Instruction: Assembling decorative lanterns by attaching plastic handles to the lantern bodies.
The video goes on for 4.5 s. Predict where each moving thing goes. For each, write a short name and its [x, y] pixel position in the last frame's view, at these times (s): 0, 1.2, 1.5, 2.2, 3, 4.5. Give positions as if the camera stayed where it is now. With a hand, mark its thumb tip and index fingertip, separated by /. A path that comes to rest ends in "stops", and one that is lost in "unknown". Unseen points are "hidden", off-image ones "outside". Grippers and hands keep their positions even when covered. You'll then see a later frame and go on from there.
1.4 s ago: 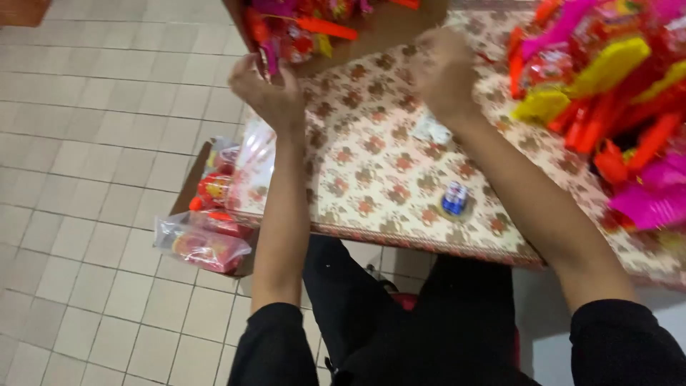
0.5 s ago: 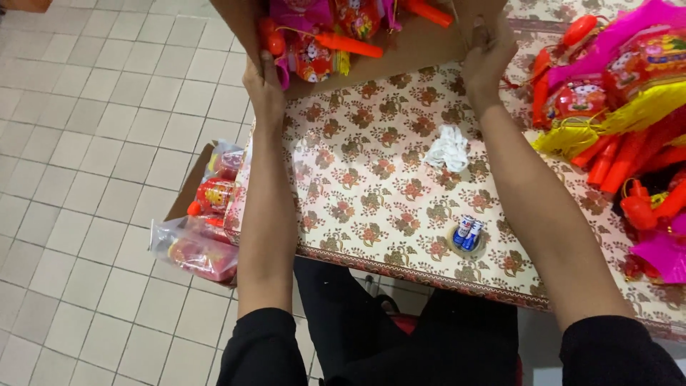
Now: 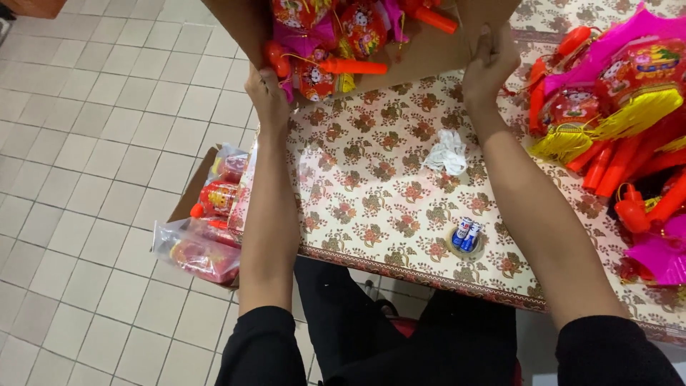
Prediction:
brown cardboard box: [364, 41] [364, 40] [367, 39] [370, 35] [363, 47] [361, 56]
orange-red plastic tube handle: [355, 68] [355, 68] [355, 68] [355, 68] [355, 68] [467, 158]
left hand: [263, 71]/[275, 59] [255, 68]/[261, 35] [248, 84]/[273, 40] [234, 66]/[266, 29] [292, 63]/[237, 40] [437, 167]/[435, 152]
right hand: [488, 26]/[478, 32] [494, 28]/[485, 29] [497, 28]/[488, 31] [488, 24]/[475, 25] [463, 45]/[480, 18] [486, 159]/[486, 152]

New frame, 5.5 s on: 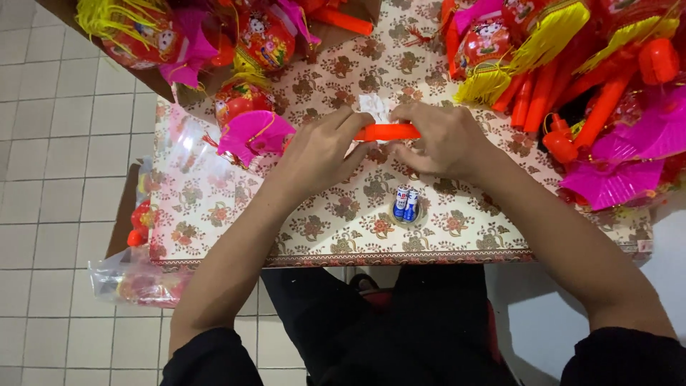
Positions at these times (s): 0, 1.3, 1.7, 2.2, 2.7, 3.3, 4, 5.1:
orange-red plastic tube handle: [390, 132] [379, 131] [387, 140] [393, 132] [348, 110] [364, 120] [376, 141] [407, 136]
pair of blue and white batteries: [405, 204] [405, 204] [405, 204] [405, 204] [405, 204] [405, 191] [404, 142] hidden
left hand: [372, 149]/[369, 127] [370, 141]/[367, 128] [367, 134]/[353, 145] [353, 122]/[344, 139] [363, 127]/[366, 111] [368, 135]/[371, 107] [383, 155]/[387, 129] [397, 166]/[381, 102]
right hand: [389, 149]/[395, 124] [385, 139]/[390, 124] [387, 148]/[388, 126] [387, 135]/[392, 119] [400, 150]/[406, 124] [400, 197]/[400, 185] [404, 148]/[406, 129] [412, 147]/[415, 123]

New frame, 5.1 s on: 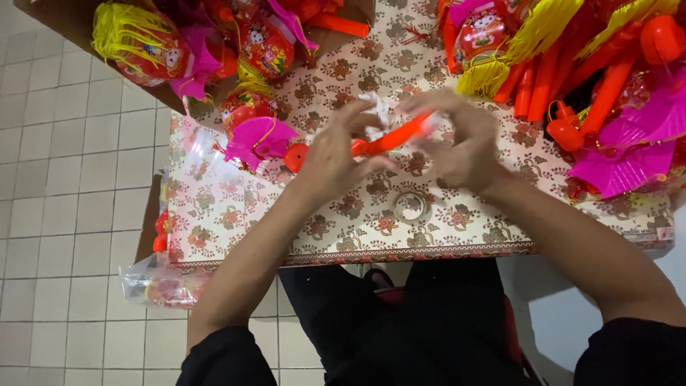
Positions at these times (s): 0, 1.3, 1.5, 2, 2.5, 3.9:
orange-red plastic tube handle: [405, 132] [392, 139] [390, 138] [378, 138] [398, 140] [390, 140]
left hand: [394, 162]/[374, 100] [381, 149]/[383, 129] [379, 148]/[381, 129] [377, 149]/[379, 132] stops
right hand: [405, 142]/[407, 118] [389, 149]/[393, 136] [385, 149]/[393, 137] [393, 147]/[393, 139] [387, 157]/[388, 127] [400, 127]/[396, 130]

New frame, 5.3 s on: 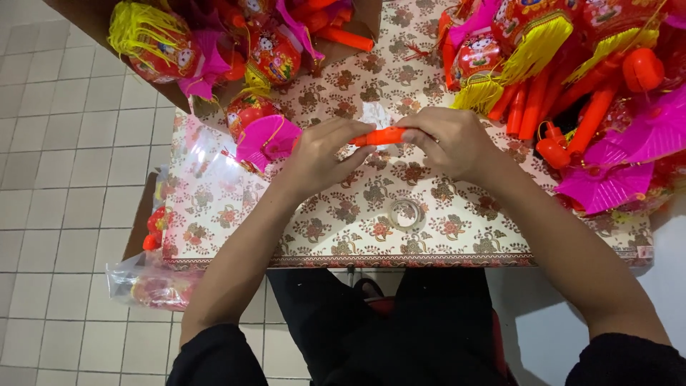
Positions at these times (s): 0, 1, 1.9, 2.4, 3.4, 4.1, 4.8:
red lantern with pink top and yellow tassel: [257, 125] [257, 125] [257, 125] [257, 125] [312, 122] [335, 125] [343, 132]
orange-red plastic tube handle: [388, 136] [384, 140] [393, 143] [397, 154] [434, 101] [446, 88] [432, 101]
left hand: [372, 147]/[375, 133] [375, 148]/[374, 136] [379, 151]/[375, 141] [380, 161]/[386, 157] [328, 151]/[310, 82] [315, 117]/[316, 93] [330, 115]/[331, 85]
right hand: [402, 133]/[398, 126] [391, 142]/[388, 139] [389, 144]/[389, 129] [401, 148]/[390, 166] [436, 86]/[410, 91] [451, 94]/[433, 106] [439, 100]/[417, 117]

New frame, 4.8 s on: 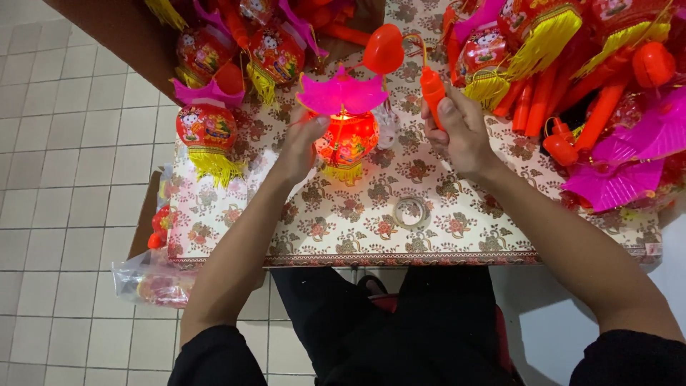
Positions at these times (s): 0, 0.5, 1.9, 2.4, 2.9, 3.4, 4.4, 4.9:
red lantern with pink top and yellow tassel: [345, 131] [325, 110] [285, 117] stops
orange-red plastic tube handle: [435, 99] [428, 87] [390, 140] [392, 143] [401, 140] [399, 139] [395, 135] [387, 133]
left hand: [332, 114]/[333, 83] [346, 118]/[310, 85] [392, 151]/[378, 129] [390, 151]/[378, 131] [384, 145]/[378, 126] [386, 142]/[382, 125] [385, 144]/[374, 129] [386, 141]/[378, 122]
right hand: [442, 98]/[421, 115] [435, 97]/[416, 103] [390, 151]/[398, 134] [391, 140]/[395, 143] [388, 147]/[387, 125] [386, 154]/[386, 130] [388, 141]/[393, 124] [393, 136]/[389, 126]

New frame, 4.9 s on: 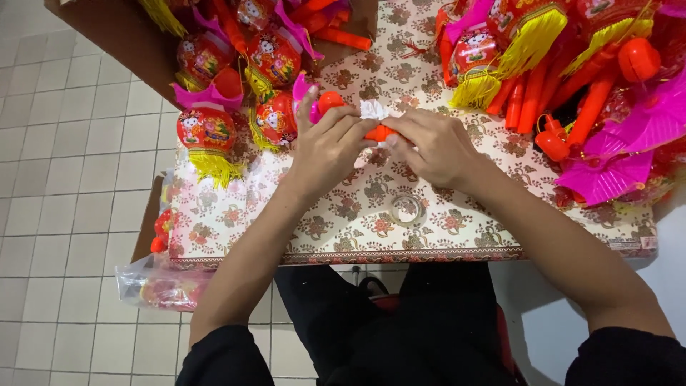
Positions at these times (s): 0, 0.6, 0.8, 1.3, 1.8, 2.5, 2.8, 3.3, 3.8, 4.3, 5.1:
orange-red plastic tube handle: [383, 133] [390, 133] [389, 130] [390, 132] [390, 134] [413, 129] [422, 168] [429, 191] [440, 183] [421, 197] [429, 155]
left hand: [381, 141]/[373, 122] [383, 139]/[375, 122] [380, 136]/[370, 120] [379, 137]/[372, 119] [382, 141]/[377, 123] [374, 130]/[367, 111] [369, 125]/[365, 112] [375, 130]/[367, 115] [374, 127]/[367, 116] [374, 129]/[366, 117] [378, 131]/[371, 119]
right hand: [388, 136]/[384, 126] [388, 134]/[386, 126] [385, 139]/[389, 125] [387, 136]/[388, 123] [392, 138]/[387, 128] [396, 133]/[395, 117] [420, 181]/[401, 181] [428, 209]/[392, 206] [433, 201]/[414, 192] [431, 209]/[415, 216] [424, 168]/[411, 152]

